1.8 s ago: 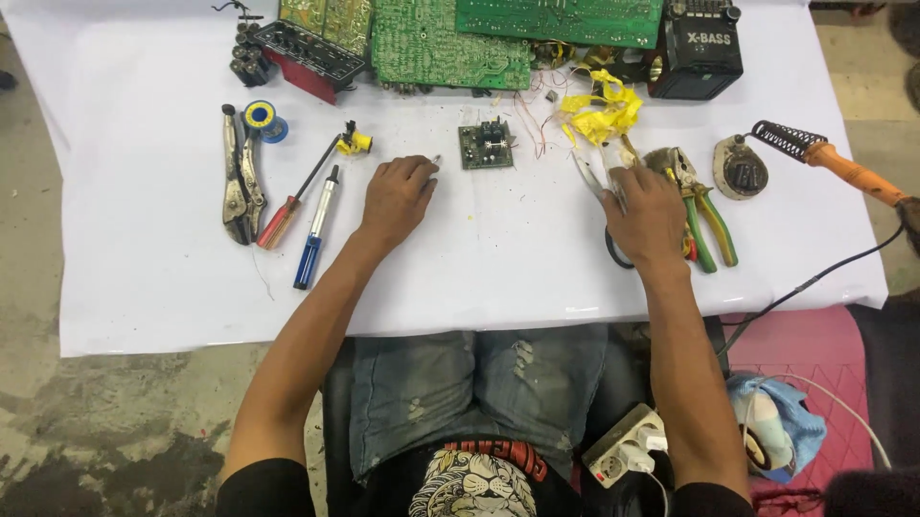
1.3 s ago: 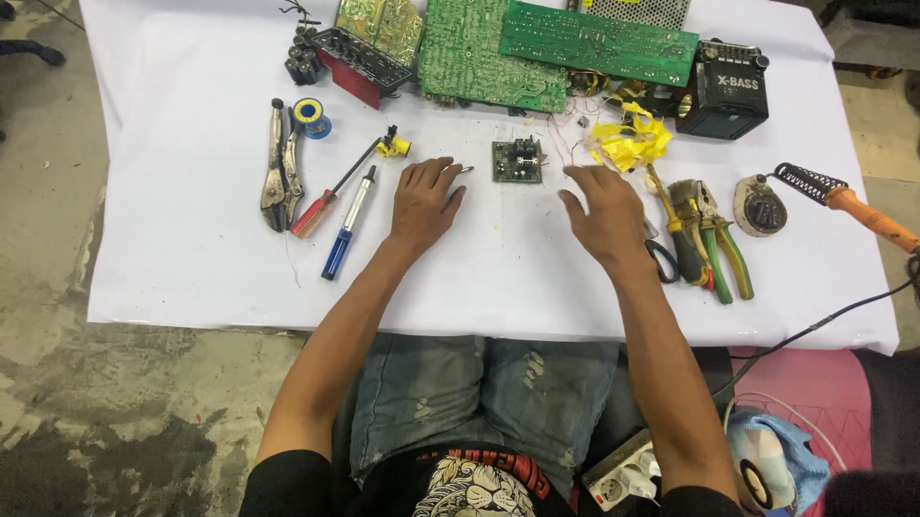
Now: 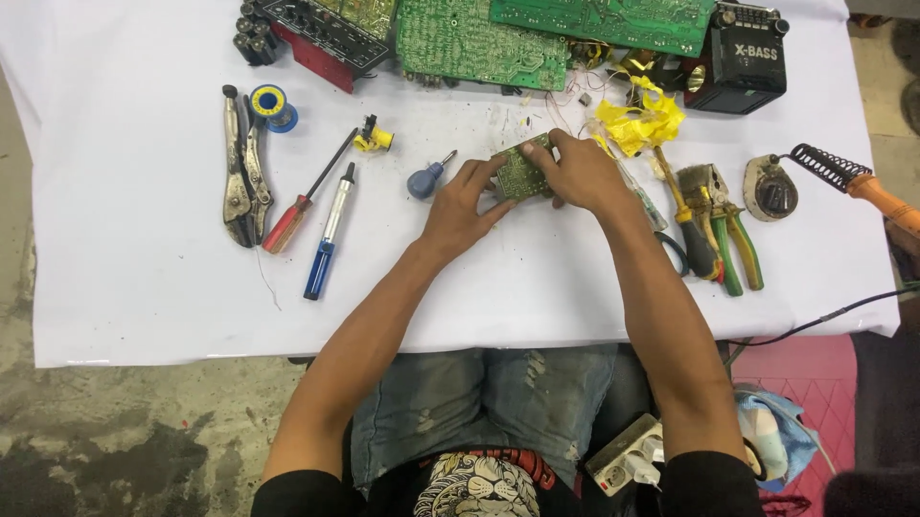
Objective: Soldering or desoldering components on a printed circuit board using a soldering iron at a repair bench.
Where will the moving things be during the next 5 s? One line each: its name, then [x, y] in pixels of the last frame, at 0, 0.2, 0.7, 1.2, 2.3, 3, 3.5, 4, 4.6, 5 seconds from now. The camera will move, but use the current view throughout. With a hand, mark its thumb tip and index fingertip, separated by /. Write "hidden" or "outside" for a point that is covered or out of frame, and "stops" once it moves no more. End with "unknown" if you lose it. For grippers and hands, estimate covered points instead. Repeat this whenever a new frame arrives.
orange soldering iron: [880, 197] [880, 197] [880, 197] [888, 207] [587, 152] [577, 152] [580, 151] [547, 147] [562, 143] [567, 141]
blue and yellow solder wire spool: [273, 108] [273, 108] [273, 108] [273, 108] [273, 108] [273, 108] [277, 98] [456, 121] [460, 120] [471, 113]
left hand: [510, 204]/[507, 158] [512, 200]/[505, 160] [510, 197]/[504, 167] [522, 196]/[506, 133] [524, 186]/[501, 128] [307, 117]/[277, 58] [295, 110]/[274, 81] [480, 114]/[447, 105] [487, 116]/[442, 114] [498, 119]/[463, 99]
right hand: [528, 148]/[547, 153] [539, 164]/[558, 149] [592, 170]/[601, 152] [900, 205]/[905, 201] [588, 142]/[588, 132] [580, 150]/[582, 135] [581, 149]/[586, 127] [515, 173]/[533, 141] [538, 154]/[546, 133] [549, 150]/[552, 133]

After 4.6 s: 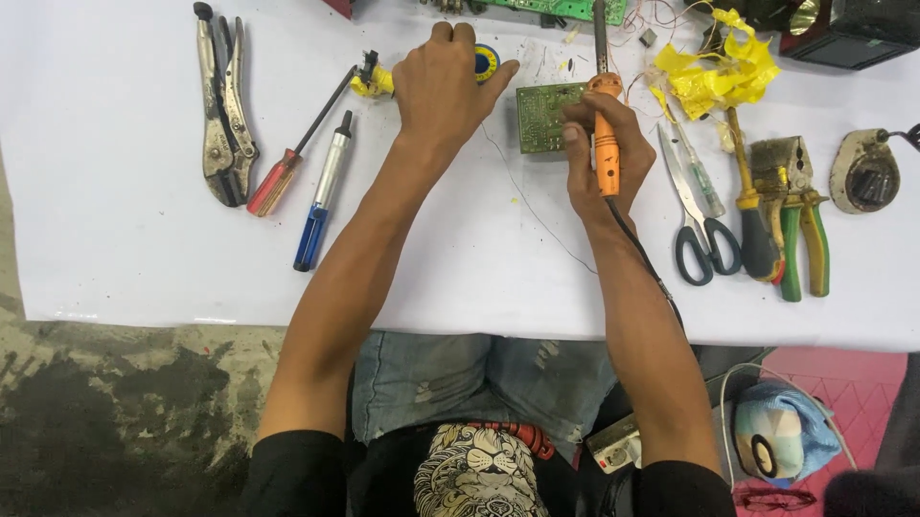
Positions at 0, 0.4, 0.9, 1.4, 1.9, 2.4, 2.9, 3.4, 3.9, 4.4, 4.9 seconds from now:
orange soldering iron: [605, 115] [613, 113] [665, 109] [684, 114] [578, 145] [579, 141] [600, 134] [609, 127] [599, 131] [626, 103] [598, 105]
left hand: [517, 61]/[461, 55] [530, 65]/[488, 36] [544, 126]/[528, 83] [558, 217]/[561, 232] [532, 154]/[537, 149] [536, 158]/[536, 148] [532, 150]/[542, 146] [529, 143]/[535, 138] [533, 148]/[538, 138] [526, 140]/[532, 135] [523, 130]/[529, 124]
right hand: [573, 124]/[586, 97] [587, 120]/[594, 97] [631, 113]/[635, 89] [651, 110]/[655, 85] [549, 163]/[558, 141] [553, 156]/[571, 139] [560, 146]/[584, 130] [569, 138]/[590, 121] [562, 146]/[576, 128] [586, 125]/[613, 87] [549, 152]/[580, 88]

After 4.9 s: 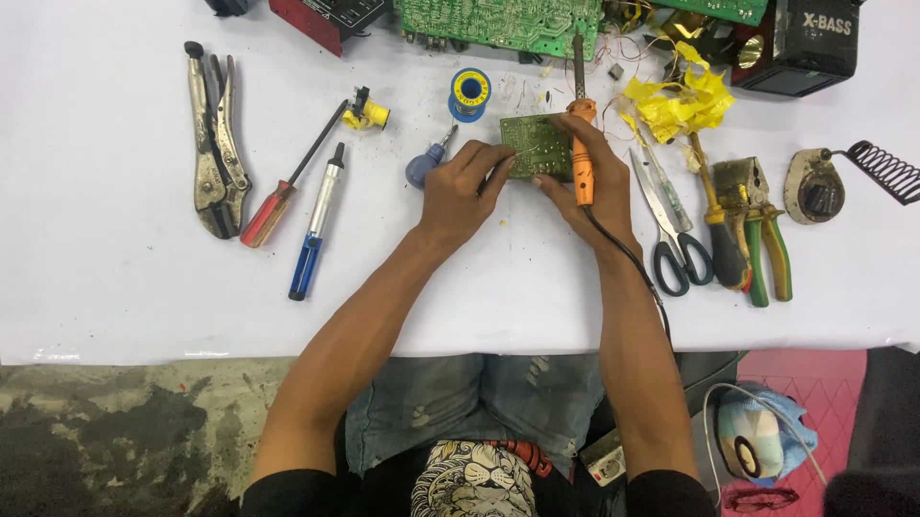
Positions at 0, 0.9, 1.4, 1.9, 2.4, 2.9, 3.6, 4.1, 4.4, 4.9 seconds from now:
orange soldering iron: [582, 135] [573, 164] [584, 149] [646, 169] [634, 187] [634, 190] [620, 197] stops
left hand: [509, 157]/[515, 151] [515, 165]/[521, 160] [506, 154]/[509, 149] [501, 146]/[499, 149] [506, 157]/[502, 154] [507, 159]/[503, 157] [504, 167]/[502, 167] stops
right hand: [534, 176]/[561, 118] [540, 165]/[544, 153] [558, 152]/[560, 133] [653, 171]/[647, 154] [637, 183]/[623, 176] [638, 185]/[626, 177] [626, 191]/[617, 183] stops

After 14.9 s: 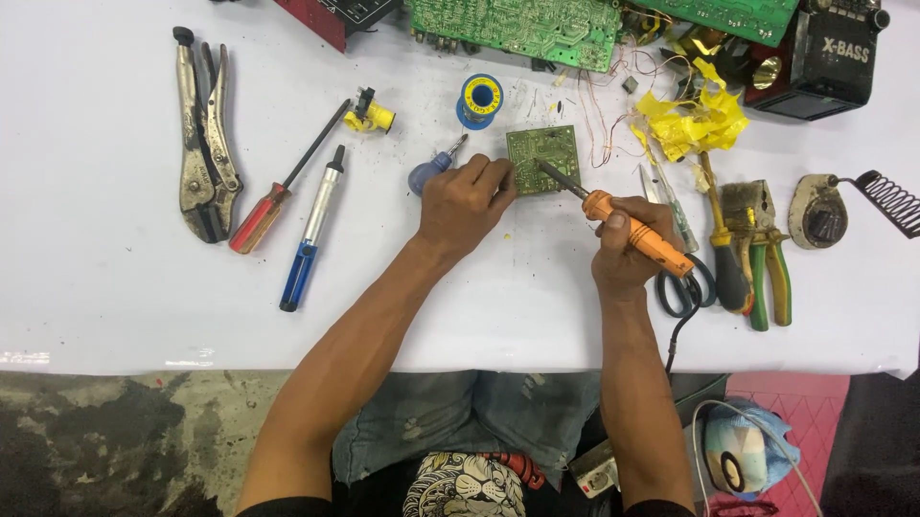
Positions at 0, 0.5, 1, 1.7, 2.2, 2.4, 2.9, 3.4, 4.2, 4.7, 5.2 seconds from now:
orange soldering iron: [618, 220] [659, 215] [654, 216] [646, 228] stops
left hand: [509, 173]/[506, 169] [519, 174]/[518, 170] [530, 174]/[526, 171] [537, 176]/[534, 176] stops
right hand: [622, 210]/[618, 206] [667, 217]/[661, 194] [664, 223]/[650, 195] [655, 225]/[637, 212] [659, 228]/[638, 213] [661, 228]/[639, 215] [653, 225]/[633, 213] [652, 227]/[633, 216] [650, 217]/[634, 214] stops

